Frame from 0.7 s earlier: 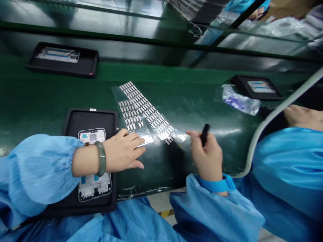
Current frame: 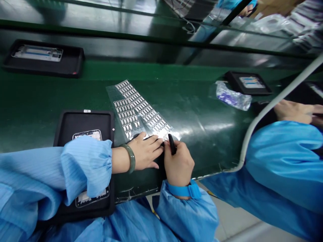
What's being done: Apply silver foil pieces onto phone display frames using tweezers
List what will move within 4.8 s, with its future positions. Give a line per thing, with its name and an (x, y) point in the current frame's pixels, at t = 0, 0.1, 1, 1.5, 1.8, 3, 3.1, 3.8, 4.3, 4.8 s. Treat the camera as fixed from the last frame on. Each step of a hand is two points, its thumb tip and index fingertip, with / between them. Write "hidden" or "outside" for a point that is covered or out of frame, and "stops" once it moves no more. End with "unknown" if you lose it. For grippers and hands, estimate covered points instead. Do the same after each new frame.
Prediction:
black tweezers: (172, 145) (172, 145) (184, 150) (191, 146) (187, 143) (127, 132) (122, 123) (100, 116) (101, 118) (101, 118)
long clear sheet full of silver foil pieces: (144, 111) (145, 111) (149, 112) (154, 113) stops
small silver foil piece: hidden hidden hidden hidden hidden (98, 143) (98, 135) (79, 131) stops
left hand: (159, 166)/(163, 146) (159, 166)/(163, 146) (159, 165)/(164, 147) (159, 165)/(164, 149) (159, 164)/(165, 150) (98, 150)/(97, 153) (84, 145)/(89, 143) (79, 154)/(80, 141) stops
right hand: (168, 142)/(167, 144) (168, 142)/(167, 144) (171, 143)/(172, 145) (177, 139)/(175, 140) (170, 138)/(172, 140) (108, 133)/(109, 130) (106, 122)/(108, 122) (84, 119)/(93, 121) (84, 122)/(94, 123) (83, 123)/(94, 124)

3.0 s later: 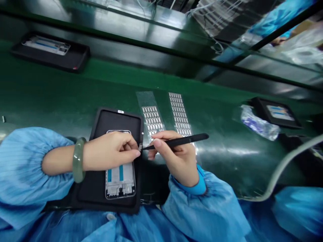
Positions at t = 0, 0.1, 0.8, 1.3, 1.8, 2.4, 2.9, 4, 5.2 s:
black tweezers: (176, 142) (169, 132) (139, 120) (138, 122) (138, 122) (139, 126) (147, 124) (136, 119) (136, 124)
small silver foil piece: (140, 146) (139, 138) (115, 130) (115, 131) (115, 131) (115, 130) hidden hidden hidden
left hand: (138, 152)/(135, 155) (125, 145)/(125, 143) (111, 152)/(112, 139) (111, 151)/(112, 139) (111, 150)/(112, 139) (111, 149)/(116, 135) (113, 146)/(116, 133) (112, 148)/(117, 134) (112, 149)/(116, 132)
right hand: (154, 139)/(152, 136) (152, 129)/(150, 128) (123, 120)/(130, 123) (121, 122)/(129, 125) (120, 123)/(128, 126) (120, 126)/(127, 129) (129, 121)/(135, 122) (119, 123)/(123, 120) (119, 126)/(119, 123)

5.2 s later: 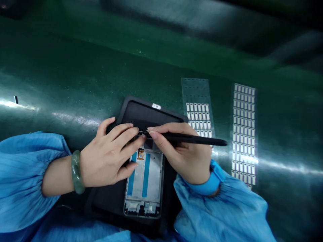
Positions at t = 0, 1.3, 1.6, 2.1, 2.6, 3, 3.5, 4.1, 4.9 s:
black tweezers: (183, 138) (184, 147) (184, 145) (181, 145) (190, 143) (187, 144) (184, 143) (180, 135) (181, 137)
right hand: (151, 133)/(154, 130) (153, 139)/(155, 133) (153, 139)/(155, 132) (152, 137)/(153, 131) (158, 134)/(163, 129) (154, 136)/(158, 131) (154, 133)/(156, 128) (154, 129)/(156, 125) (155, 130)/(157, 126)

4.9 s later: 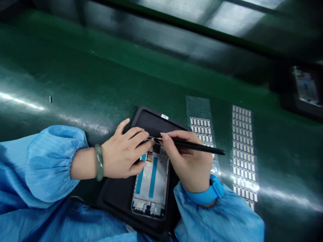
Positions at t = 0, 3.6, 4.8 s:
black tray with phone display frame: (147, 173) (164, 28) (174, 32)
black tweezers: (188, 145) hidden outside
left hand: (146, 160)/(155, 142) (150, 58)/(148, 46) outside/(242, 220)

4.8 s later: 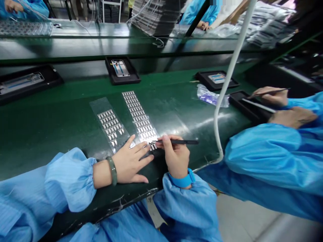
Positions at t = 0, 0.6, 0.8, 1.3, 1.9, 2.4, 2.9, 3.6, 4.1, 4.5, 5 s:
black tweezers: (177, 142) (165, 149) (166, 147) (172, 147) (178, 146) (186, 150) (178, 142) (180, 141) (178, 139) (161, 133) (143, 129)
long clear sheet full of silver foil pieces: (140, 120) (136, 119) (136, 119) (132, 120) (133, 121) (133, 121) (136, 119) (140, 120) (139, 120) (133, 114) (133, 114)
small silver foil piece: hidden hidden hidden hidden hidden hidden hidden hidden hidden (135, 138) (117, 134)
left hand: (149, 182)/(153, 156) (153, 175)/(157, 157) (153, 172)/(157, 157) (154, 172)/(159, 157) (155, 172)/(159, 157) (155, 171)/(159, 157) (154, 171)/(156, 160) (154, 171)/(158, 161) (155, 171)/(159, 162) (137, 139)/(136, 142) (121, 135)/(117, 141)
right hand: (163, 136)/(164, 138) (160, 147)/(161, 147) (159, 146)/(160, 147) (163, 146)/(165, 146) (164, 144)/(166, 146) (170, 143)/(174, 146) (170, 136)/(172, 138) (169, 137)/(172, 137) (171, 132)/(174, 134) (153, 127)/(154, 128) (131, 124)/(134, 122)

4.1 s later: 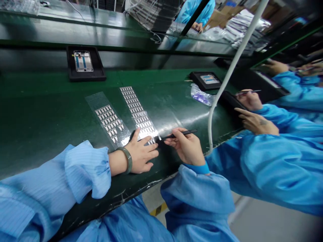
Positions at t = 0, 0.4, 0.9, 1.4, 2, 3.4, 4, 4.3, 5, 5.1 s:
black tray with phone display frame: (85, 63) (85, 63) (85, 63) (85, 63) (55, 88) (67, 173) stops
black tweezers: (177, 135) (165, 129) (150, 125) (152, 116) (141, 117) (80, 126) (75, 130) (77, 132) (73, 143) (75, 141)
small silver foil piece: hidden (139, 134) (121, 130) (129, 116) (122, 116) (56, 141) (51, 149) (52, 147) hidden hidden
left hand: (154, 165)/(158, 156) (141, 135)/(139, 138) (125, 131)/(120, 137) (96, 97)/(93, 97) (58, 112)/(58, 110) (55, 157)/(57, 153) (51, 151)/(53, 151) (52, 156)/(54, 157) (53, 158)/(57, 161) (54, 158)/(57, 161)
right hand: (171, 128)/(173, 130) (158, 123)/(157, 124) (137, 120)/(139, 118) (147, 111)/(145, 112) (134, 117)/(137, 112) (65, 133)/(75, 127) (62, 137)/(69, 131) (64, 140)/(66, 134) (65, 147)/(56, 145) (66, 147)/(58, 143)

